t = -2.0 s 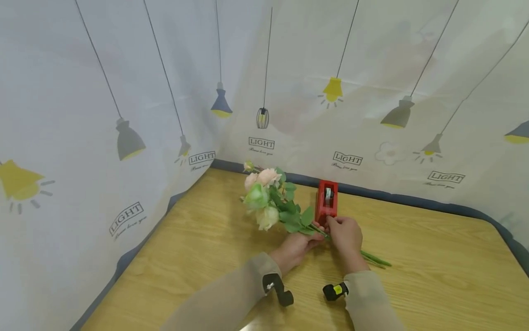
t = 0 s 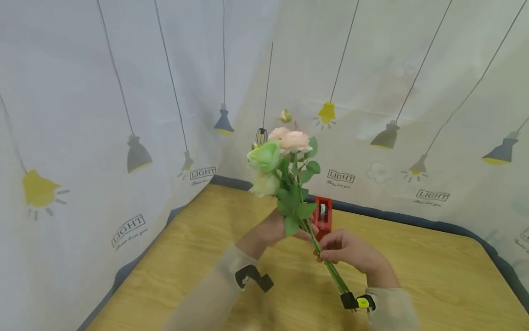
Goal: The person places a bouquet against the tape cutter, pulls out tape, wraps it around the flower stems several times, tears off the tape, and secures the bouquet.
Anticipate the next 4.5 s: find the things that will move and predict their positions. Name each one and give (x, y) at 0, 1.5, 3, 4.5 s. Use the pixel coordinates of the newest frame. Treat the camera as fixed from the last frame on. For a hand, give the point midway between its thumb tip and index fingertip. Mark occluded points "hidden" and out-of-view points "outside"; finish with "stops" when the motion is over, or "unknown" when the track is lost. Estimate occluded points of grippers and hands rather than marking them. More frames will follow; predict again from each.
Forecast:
bouquet of pink and pale green roses: (293, 188) (378, 162) (349, 163) (349, 157)
right hand: (316, 249) (334, 219) (345, 213) (349, 217)

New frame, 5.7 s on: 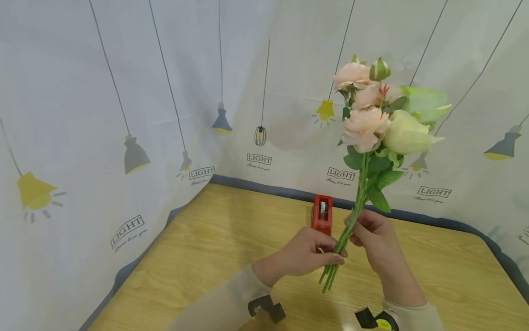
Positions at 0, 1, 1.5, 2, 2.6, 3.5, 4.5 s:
bouquet of pink and pale green roses: (368, 165) (373, 168) (371, 167) (359, 164) (359, 160) (356, 168) (288, 213)
left hand: (340, 253) (340, 255) (341, 256) (337, 254) (332, 247) (335, 252) (275, 260)
right hand: (343, 219) (353, 213) (353, 216) (353, 213) (340, 218) (343, 221) (354, 215)

